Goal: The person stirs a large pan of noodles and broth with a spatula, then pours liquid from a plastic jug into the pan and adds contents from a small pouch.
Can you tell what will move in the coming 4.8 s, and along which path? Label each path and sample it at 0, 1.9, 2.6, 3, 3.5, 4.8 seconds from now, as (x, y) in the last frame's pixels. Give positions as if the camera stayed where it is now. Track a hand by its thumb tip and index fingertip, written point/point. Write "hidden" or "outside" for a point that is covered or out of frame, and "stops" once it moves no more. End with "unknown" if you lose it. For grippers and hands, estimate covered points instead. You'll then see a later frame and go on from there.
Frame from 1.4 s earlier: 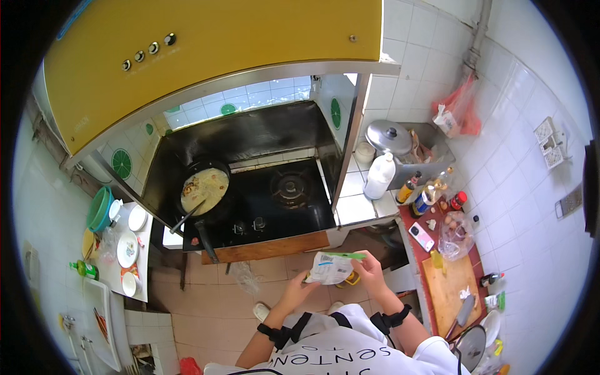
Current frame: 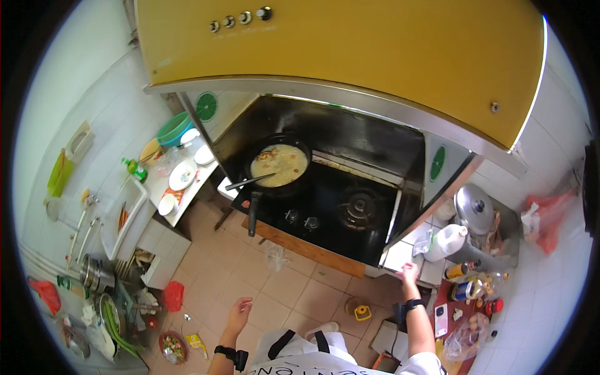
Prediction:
long-handled metal spatula: (250, 181) (283, 173) (276, 169) (283, 172) (283, 168) (286, 167)
left hand: (249, 304)/(250, 300) (207, 238)/(206, 243) (204, 239)/(203, 244) (201, 238)/(200, 243) (210, 240)/(209, 244) (201, 251)/(203, 255)
right hand: (404, 264)/(405, 264) (308, 179)/(308, 188) (308, 178)/(308, 172) (303, 198)/(313, 197) (296, 194)/(305, 191) (302, 192)/(310, 187)

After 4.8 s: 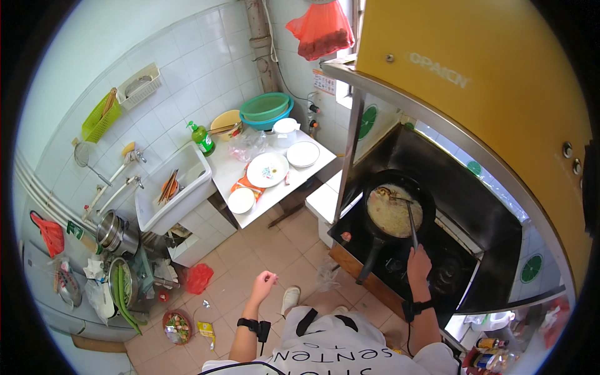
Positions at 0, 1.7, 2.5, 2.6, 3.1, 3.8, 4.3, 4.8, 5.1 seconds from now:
long-handled metal spatula: (411, 220) (401, 232) (408, 232) (412, 238) (425, 218) (413, 243) (429, 251) (407, 225) (405, 218)
small white bowl: (241, 201) (249, 209) (261, 222) (261, 229) (269, 258) (274, 255) (287, 243) (281, 234) (287, 231)
left hand: (275, 274)/(275, 278) (242, 218)/(235, 203) (259, 236)/(244, 227) (258, 240)/(247, 235) (261, 267)/(265, 263) (263, 263)/(268, 259) (272, 248)/(281, 244) (264, 235)/(275, 233) (268, 231)/(279, 230)
right hand: (413, 248)/(420, 245) (405, 258)/(413, 256) (412, 259)/(419, 258) (420, 264)/(427, 262) (434, 242)/(439, 243) (422, 272)/(429, 265) (439, 273)/(445, 269) (408, 253)/(414, 252) (405, 246)/(412, 245)

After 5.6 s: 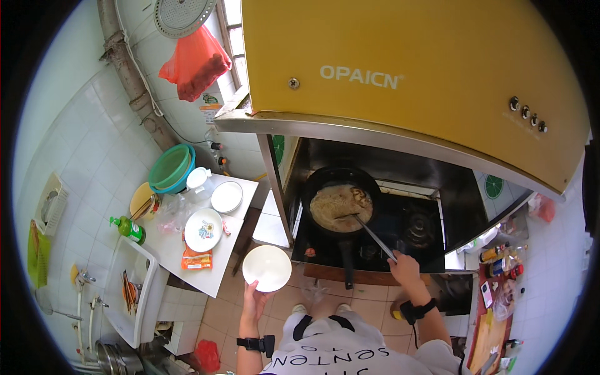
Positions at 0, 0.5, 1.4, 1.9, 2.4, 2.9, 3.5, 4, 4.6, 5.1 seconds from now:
long-handled metal spatula: (373, 235) (382, 222) (356, 223) (374, 219) (360, 216) (363, 224) (382, 210) (388, 206) (358, 222) (357, 222)
small white bowl: (266, 268) (271, 265) (285, 267) (311, 244) (311, 247) (307, 244) (337, 211) (335, 206) (259, 273) (213, 283)
left hand: (254, 280)/(258, 269) (251, 272)/(265, 264) (273, 280)/(271, 266) (300, 255)/(296, 244) (300, 258)/(298, 250) (297, 255)/(294, 248) (330, 215)/(322, 216) (325, 213)/(325, 210) (254, 286)/(255, 280) (210, 293)/(209, 292)
right hand: (390, 260)/(395, 254) (400, 243)/(405, 240) (382, 232)/(373, 243) (402, 232)/(393, 244) (389, 231)/(382, 240) (391, 233)/(381, 244) (422, 227)/(408, 240) (427, 231)/(414, 243) (383, 228)/(374, 237) (411, 250)/(402, 254)

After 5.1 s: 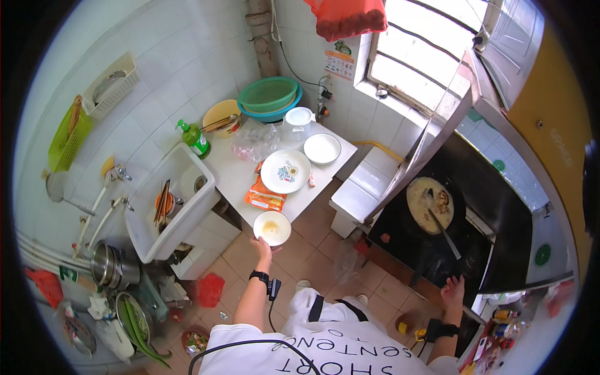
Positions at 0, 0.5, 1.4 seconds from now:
left hand: (260, 236)/(257, 234) (257, 221)/(256, 222) (249, 268)/(245, 273)
right hand: (462, 275)/(451, 276) (438, 330)/(428, 326) (377, 301)/(376, 306)

